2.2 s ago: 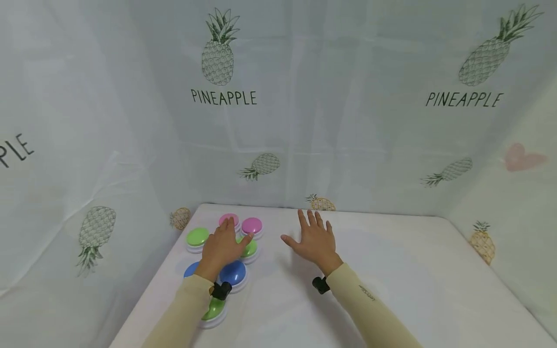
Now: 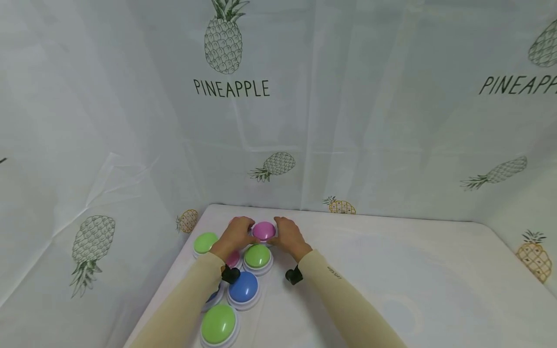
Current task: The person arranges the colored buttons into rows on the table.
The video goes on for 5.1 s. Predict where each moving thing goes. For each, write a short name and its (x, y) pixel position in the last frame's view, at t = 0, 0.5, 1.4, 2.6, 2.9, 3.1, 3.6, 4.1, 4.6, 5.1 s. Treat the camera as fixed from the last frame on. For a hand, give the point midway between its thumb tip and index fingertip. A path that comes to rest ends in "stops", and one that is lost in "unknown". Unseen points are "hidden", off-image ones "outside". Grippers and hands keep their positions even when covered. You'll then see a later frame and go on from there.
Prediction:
pink button with white base: (264, 231) (263, 231) (263, 231) (281, 232) (291, 235) (298, 238) (316, 247) (326, 254) stops
left hand: (256, 235) (258, 235) (258, 236) (277, 236) (287, 238) (293, 241) (309, 248) (319, 256) stops
right hand: (271, 234) (270, 234) (266, 236) (284, 238) (294, 241) (300, 244) (317, 252) (328, 260) stops

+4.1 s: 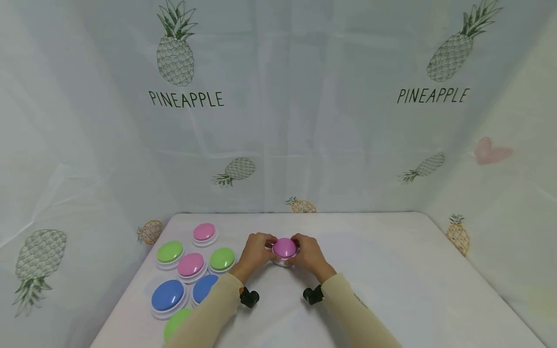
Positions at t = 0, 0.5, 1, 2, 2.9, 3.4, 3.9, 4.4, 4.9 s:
left hand: (280, 253) (280, 253) (280, 253) (265, 251) (232, 252) (220, 255) (218, 258) (220, 263) (220, 264)
right hand: (288, 255) (290, 256) (289, 256) (275, 247) (243, 249) (234, 251) (229, 255) (227, 259) (225, 262)

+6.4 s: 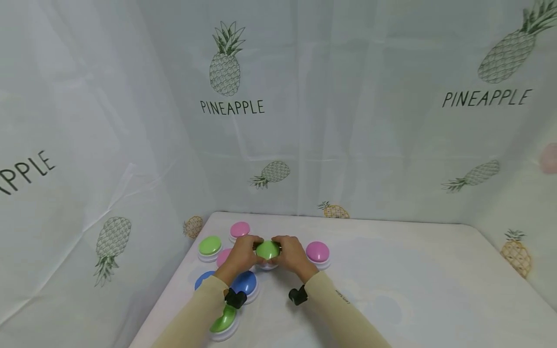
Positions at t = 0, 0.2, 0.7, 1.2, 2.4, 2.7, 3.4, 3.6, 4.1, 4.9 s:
green button with white base: (268, 251) (271, 250) (285, 246) (299, 244) (334, 242) (344, 244) (358, 249) (360, 251) stops
left hand: (265, 255) (269, 254) (282, 250) (297, 248) (330, 245) (340, 247) (352, 252) (354, 253) stops
right hand: (271, 253) (275, 253) (288, 250) (303, 248) (337, 245) (346, 248) (360, 253) (362, 255) stops

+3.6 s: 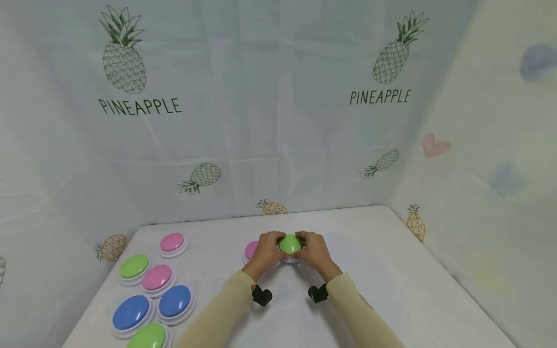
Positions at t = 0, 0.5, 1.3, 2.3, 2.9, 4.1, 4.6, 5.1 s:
blue button with white base: (175, 303) (175, 303) (175, 303) (175, 303) (175, 303) (170, 303) (171, 303) (182, 292)
left hand: (288, 248) (289, 250) (291, 250) (258, 246) (213, 266) (169, 307) (169, 309) (179, 298)
right hand: (295, 248) (297, 250) (297, 250) (267, 245) (222, 265) (179, 306) (178, 307) (187, 296)

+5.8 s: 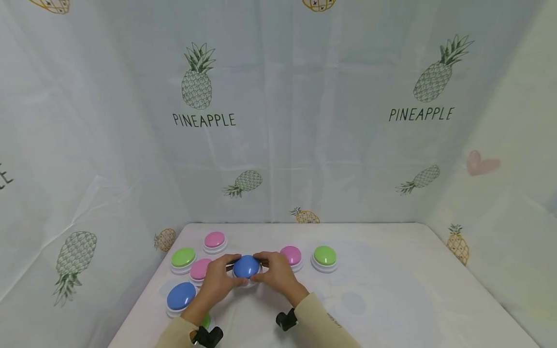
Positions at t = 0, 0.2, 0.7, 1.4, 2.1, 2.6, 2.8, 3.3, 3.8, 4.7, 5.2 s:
blue button with white base: (246, 268) (253, 265) (272, 258) (304, 254) (319, 254) (330, 253) (336, 253) (347, 256) (357, 258) (363, 259) (362, 258)
left hand: (243, 272) (250, 269) (270, 262) (301, 257) (316, 257) (328, 256) (334, 257) (346, 262) (358, 266) stops
right hand: (251, 272) (258, 269) (279, 262) (311, 258) (326, 259) (339, 258) (345, 259) (356, 262) (367, 264) (371, 264) (371, 263)

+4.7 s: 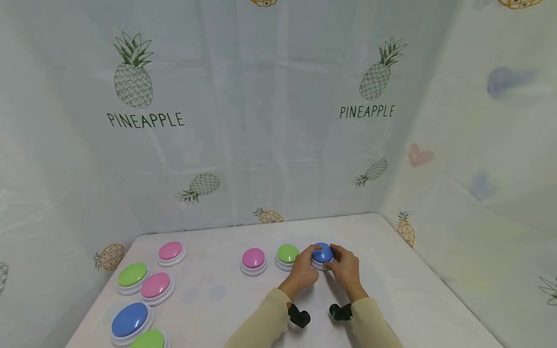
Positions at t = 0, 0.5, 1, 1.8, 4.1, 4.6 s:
left hand: (319, 265) (319, 262) (317, 261) (284, 261) outside unknown
right hand: (332, 258) (331, 256) (331, 256) (295, 251) outside outside

